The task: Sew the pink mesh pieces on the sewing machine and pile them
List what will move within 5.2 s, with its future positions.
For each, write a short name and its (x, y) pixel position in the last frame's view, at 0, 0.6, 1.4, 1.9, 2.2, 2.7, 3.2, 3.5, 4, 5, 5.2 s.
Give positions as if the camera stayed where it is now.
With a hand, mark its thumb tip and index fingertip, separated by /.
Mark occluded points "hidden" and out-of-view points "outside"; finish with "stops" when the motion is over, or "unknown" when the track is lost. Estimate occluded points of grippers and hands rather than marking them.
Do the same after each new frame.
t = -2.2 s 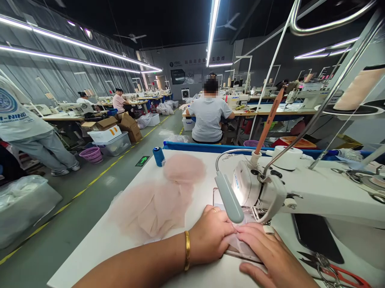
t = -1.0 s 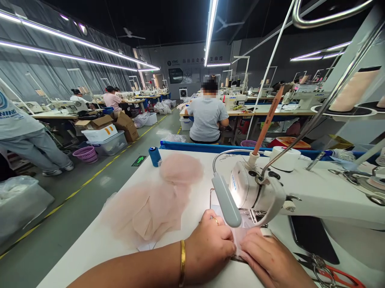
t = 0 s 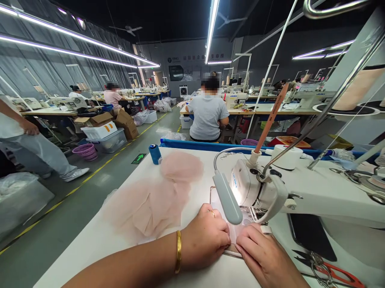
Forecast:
pink mesh piece: (233, 232) (232, 226) (228, 220) (219, 234) (213, 244) (202, 264) (217, 267) (223, 260) (227, 260) stops
left hand: (226, 242)/(222, 248) (225, 233)/(224, 239) (227, 225)/(223, 222) unknown
right hand: (242, 243)/(243, 254) (243, 240)/(231, 234) (240, 232)/(233, 225) unknown

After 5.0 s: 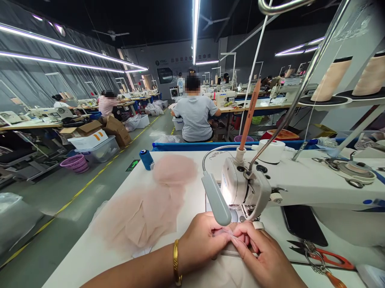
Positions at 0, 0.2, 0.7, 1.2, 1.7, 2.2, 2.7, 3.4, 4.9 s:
pink mesh piece: (224, 262) (224, 263) (226, 263) (227, 264) (227, 263) (230, 260) (235, 258) (229, 247) (229, 230)
left hand: (229, 238)/(231, 243) (229, 238)/(229, 246) (232, 246)/(230, 244) (236, 249)/(235, 244) (243, 246)/(229, 240) (222, 232)/(221, 233) (227, 232)/(229, 243) (224, 232)/(224, 231) (223, 230)/(221, 239)
right hand: (234, 236)/(234, 242) (237, 237)/(236, 245) (243, 242)/(236, 246) (236, 239)/(234, 247) (235, 235)/(237, 246) (233, 227)/(240, 239) (236, 226)/(232, 231) (239, 229)/(228, 219) (241, 231)/(238, 236)

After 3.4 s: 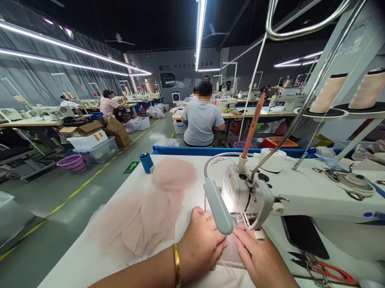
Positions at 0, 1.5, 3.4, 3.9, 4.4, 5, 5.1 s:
pink mesh piece: (229, 256) (229, 239) (227, 234) (219, 246) (235, 253) (235, 245) (235, 245)
left hand: (224, 240)/(224, 239) (223, 238)/(221, 247) unknown
right hand: (239, 237)/(229, 227) (242, 239)/(239, 245) (249, 243)/(232, 231) (243, 251)/(230, 239) (254, 250)/(235, 241) (252, 250)/(238, 248) (252, 250)/(238, 248)

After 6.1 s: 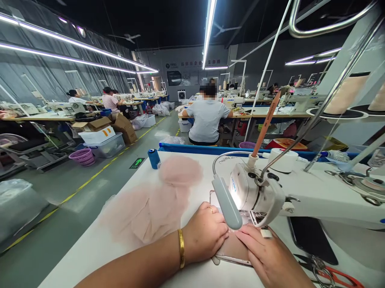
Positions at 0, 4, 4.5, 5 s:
pink mesh piece: hidden (156, 224) (159, 216) (180, 242)
left hand: (228, 234)/(224, 235) (155, 246)/(156, 224) (159, 230)/(155, 232) unknown

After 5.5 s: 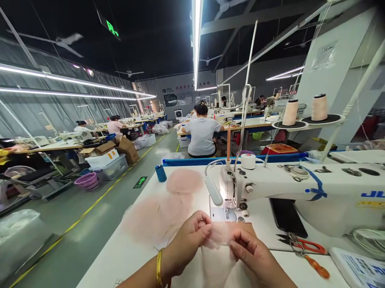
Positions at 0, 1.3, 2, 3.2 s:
pink mesh piece: (217, 252) (229, 243) (229, 239) (228, 243)
left hand: (216, 224)/(209, 227) (225, 232)/(221, 229) (227, 229)/(226, 231) (229, 231)/(227, 230)
right hand: (232, 239)/(228, 248) (232, 230)/(237, 233) (231, 224)/(233, 234) (231, 224)/(233, 235)

